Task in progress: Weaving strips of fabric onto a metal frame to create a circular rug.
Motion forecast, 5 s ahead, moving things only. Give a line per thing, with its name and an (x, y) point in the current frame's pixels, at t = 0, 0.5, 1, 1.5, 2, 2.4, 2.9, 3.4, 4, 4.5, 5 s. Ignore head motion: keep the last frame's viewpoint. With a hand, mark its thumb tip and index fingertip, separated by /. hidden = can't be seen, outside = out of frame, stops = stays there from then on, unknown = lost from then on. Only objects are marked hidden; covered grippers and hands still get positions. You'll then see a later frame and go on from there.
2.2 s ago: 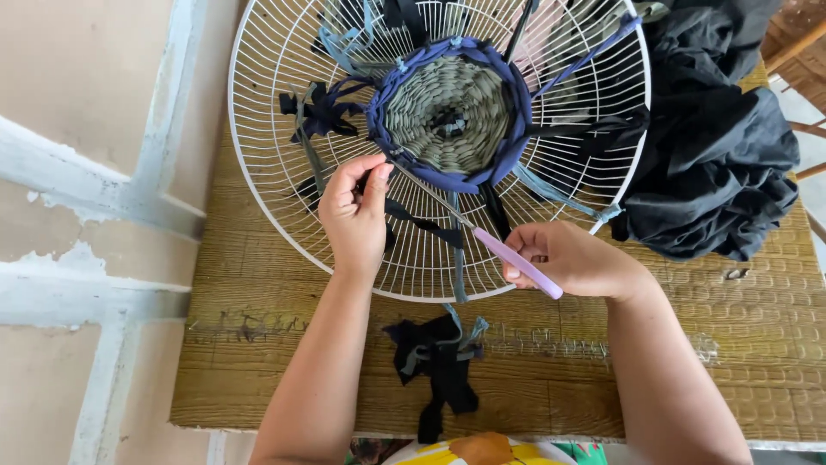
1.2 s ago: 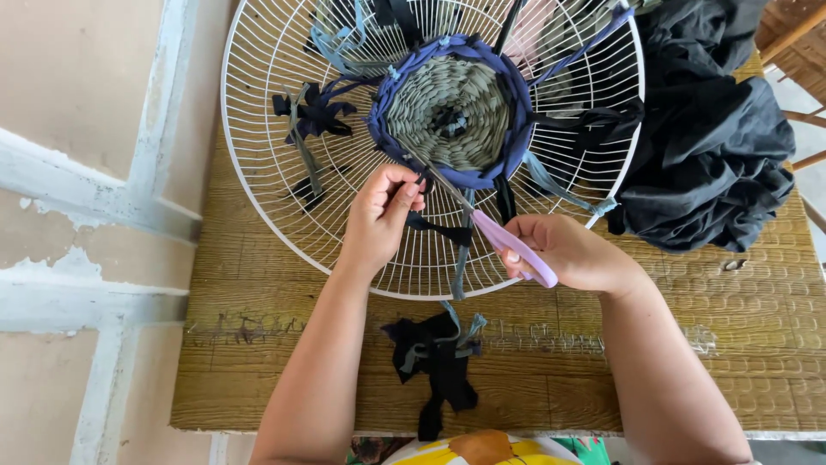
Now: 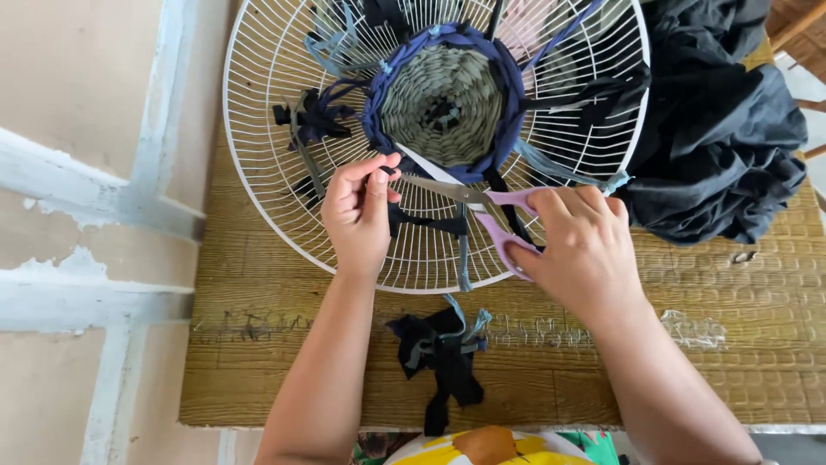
lilac-handled scissors: (475, 200) (470, 204) (467, 207) (505, 149) (520, 152) (520, 148) (497, 147) stops
white wire frame with woven rug: (440, 111) (440, 111) (440, 111) (440, 111) (440, 111) (452, 124) (430, 114) stops
black fabric strip: (399, 216) (417, 219) (417, 218) (389, 200) stops
blue-gray fabric strip: (463, 245) (463, 245) (463, 245) (463, 245) (457, 245) (460, 253) (439, 237) (451, 239) (426, 255) (440, 243) (445, 245)
left hand: (380, 171)/(382, 161) (403, 181)/(406, 172) (400, 180)/(404, 174) (362, 158)/(338, 140) (480, 268)/(453, 263) (435, 188)/(427, 188) (442, 217)/(434, 217) (446, 224)/(453, 221) (421, 230)/(411, 242) (436, 221)/(441, 221) (447, 232)/(438, 230)
right hand: (510, 246)/(533, 204) (500, 245)/(519, 213) (493, 248)/(513, 215) (529, 206)/(557, 189) (543, 190)/(552, 189) (532, 179)/(535, 158) (454, 270)/(452, 263) (461, 271)/(466, 262) (460, 267)/(461, 262) (442, 268)/(456, 252) (452, 255)/(460, 240)

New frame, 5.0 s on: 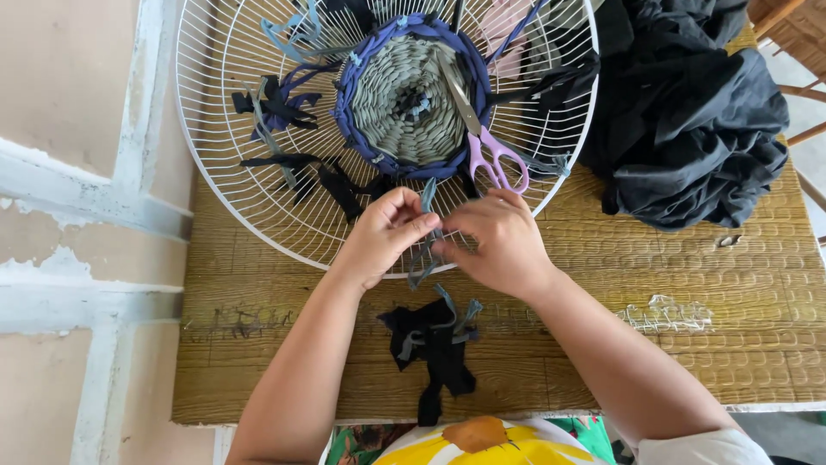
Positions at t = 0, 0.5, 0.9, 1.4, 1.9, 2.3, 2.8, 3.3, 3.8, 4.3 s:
lilac-handled scissors: (476, 132) (472, 133) (471, 147) (433, 188) (428, 193) (430, 191) (438, 182) (500, 83) (510, 111) (510, 111)
blue-gray fabric strip: (432, 232) (441, 219) (365, 161) (349, 181) (335, 169) (353, 172) (397, 174) (406, 218) (418, 220) (410, 201)
left hand: (435, 221)/(426, 219) (442, 222)/(455, 212) (347, 164)/(354, 150) (338, 165)/(346, 149) (331, 166)/(342, 151) (356, 173)/(360, 154) (402, 197)/(411, 188) (398, 194)/(404, 187) (419, 206)/(414, 200) (407, 193)/(402, 194)
right hand: (440, 243)/(448, 228) (486, 186)/(502, 178) (499, 188)/(504, 164) (467, 227)/(483, 188) (464, 228)/(476, 190) (463, 227)/(479, 191) (467, 226)/(487, 196) (497, 169)/(527, 130) (445, 176)/(438, 163) (430, 192)/(427, 193)

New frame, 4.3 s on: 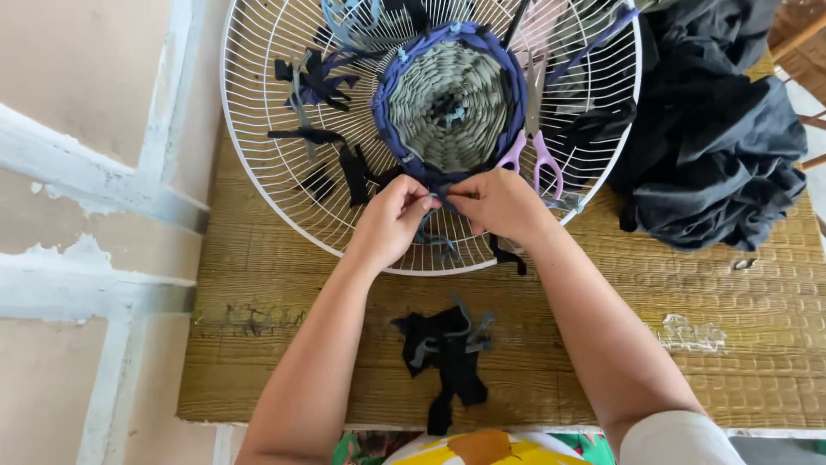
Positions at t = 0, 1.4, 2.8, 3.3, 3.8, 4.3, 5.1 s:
blue-gray fabric strip: (434, 207) (457, 191) (453, 172) (473, 210) (464, 210) (444, 203) (465, 166)
left hand: (428, 198)/(422, 199) (434, 225)/(431, 221) (439, 155)/(443, 158) (489, 241)/(457, 249) (483, 245)/(467, 255) (434, 201)/(462, 239) (405, 191)/(400, 163)
right hand: (451, 199)/(447, 199) (493, 156)/(484, 158) (464, 230)/(466, 224) (491, 205)/(491, 202) (482, 202)/(473, 182) (467, 213)/(453, 190) (561, 157)/(551, 154)

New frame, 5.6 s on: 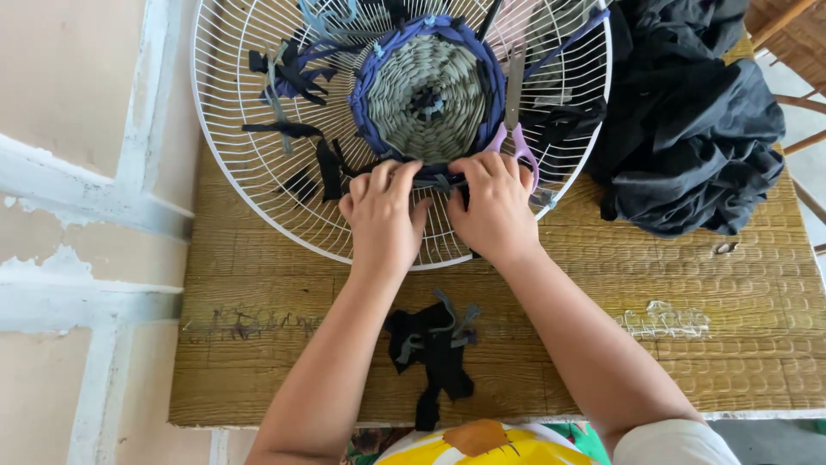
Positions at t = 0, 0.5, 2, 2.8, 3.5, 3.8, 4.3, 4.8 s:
left hand: (421, 204)/(414, 178) (409, 193)/(406, 195) (434, 200)/(430, 196) (429, 192)/(411, 180) (438, 202)/(440, 190) (420, 182)/(423, 178) (418, 180)/(425, 190) (393, 173)/(400, 164)
right hand: (463, 191)/(456, 167) (470, 188)/(472, 188) (446, 196)/(437, 185) (448, 196)/(445, 190) (447, 198)/(445, 176) (454, 182)/(456, 184) (531, 137)/(533, 171) (447, 191)/(448, 186)

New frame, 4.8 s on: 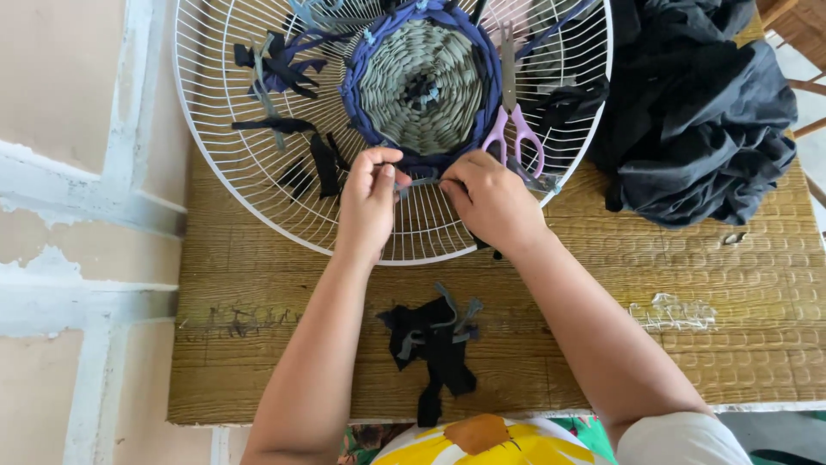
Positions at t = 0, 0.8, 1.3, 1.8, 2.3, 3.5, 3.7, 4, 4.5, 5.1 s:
blue-gray fabric strip: (423, 181) (439, 176) (440, 169) (433, 188) (430, 189) (468, 190) (469, 188) (456, 173) (465, 172) (433, 183)
left hand: (391, 166)/(399, 157) (438, 187)/(429, 177) (426, 178)/(434, 187) (423, 189)/(427, 195) (419, 185)/(419, 183) (449, 220)/(468, 203) (449, 222)/(469, 203) (444, 190)/(450, 183) (460, 206)/(471, 197) (440, 191)/(432, 186)
right hand: (447, 185)/(448, 179) (447, 182)/(448, 176) (455, 163)/(464, 162) (437, 194)/(456, 199) (442, 212)/(439, 205) (466, 160)/(473, 166) (465, 158)/(472, 163) (468, 154)/(480, 167) (465, 149)/(480, 159) (514, 135)/(529, 132)

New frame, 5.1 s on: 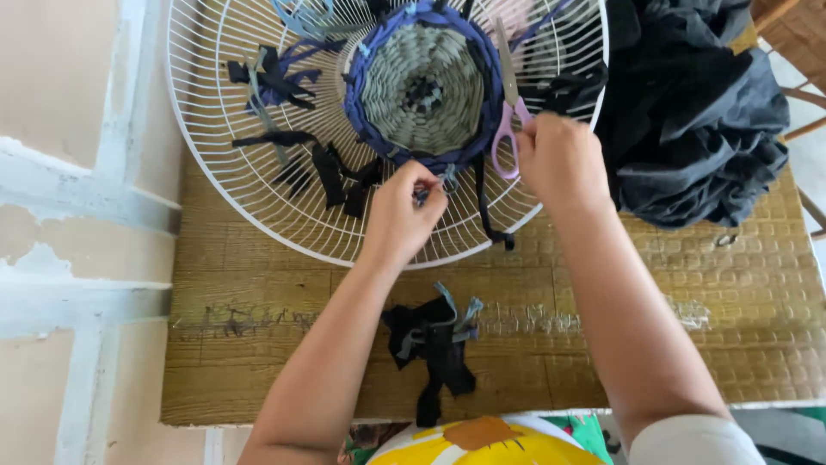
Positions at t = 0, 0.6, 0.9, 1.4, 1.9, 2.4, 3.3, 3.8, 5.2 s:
lilac-handled scissors: (511, 99) (543, 78) (504, 165) (504, 202) (504, 200) (483, 188) (529, 198) (515, 201) (497, 159)
blue-gray fabric strip: (436, 183) (434, 185) (443, 188) (406, 166) (417, 159) (423, 162) (439, 185) (389, 150) (337, 149)
left hand: (443, 192)/(435, 187) (439, 183)/(431, 183) (453, 208)/(447, 197) (389, 161)/(400, 172) (414, 161)/(418, 161) (423, 167)/(429, 163) (445, 206)/(431, 202) (397, 158)/(386, 154) (362, 150)/(349, 147)
right hand: (518, 138)/(531, 135) (540, 150)/(549, 132) (540, 228)/(556, 186) (543, 239)/(556, 200) (542, 237)/(553, 197) (517, 223)/(536, 189) (569, 232)/(585, 200) (556, 237)/(568, 199) (528, 198)/(552, 180)

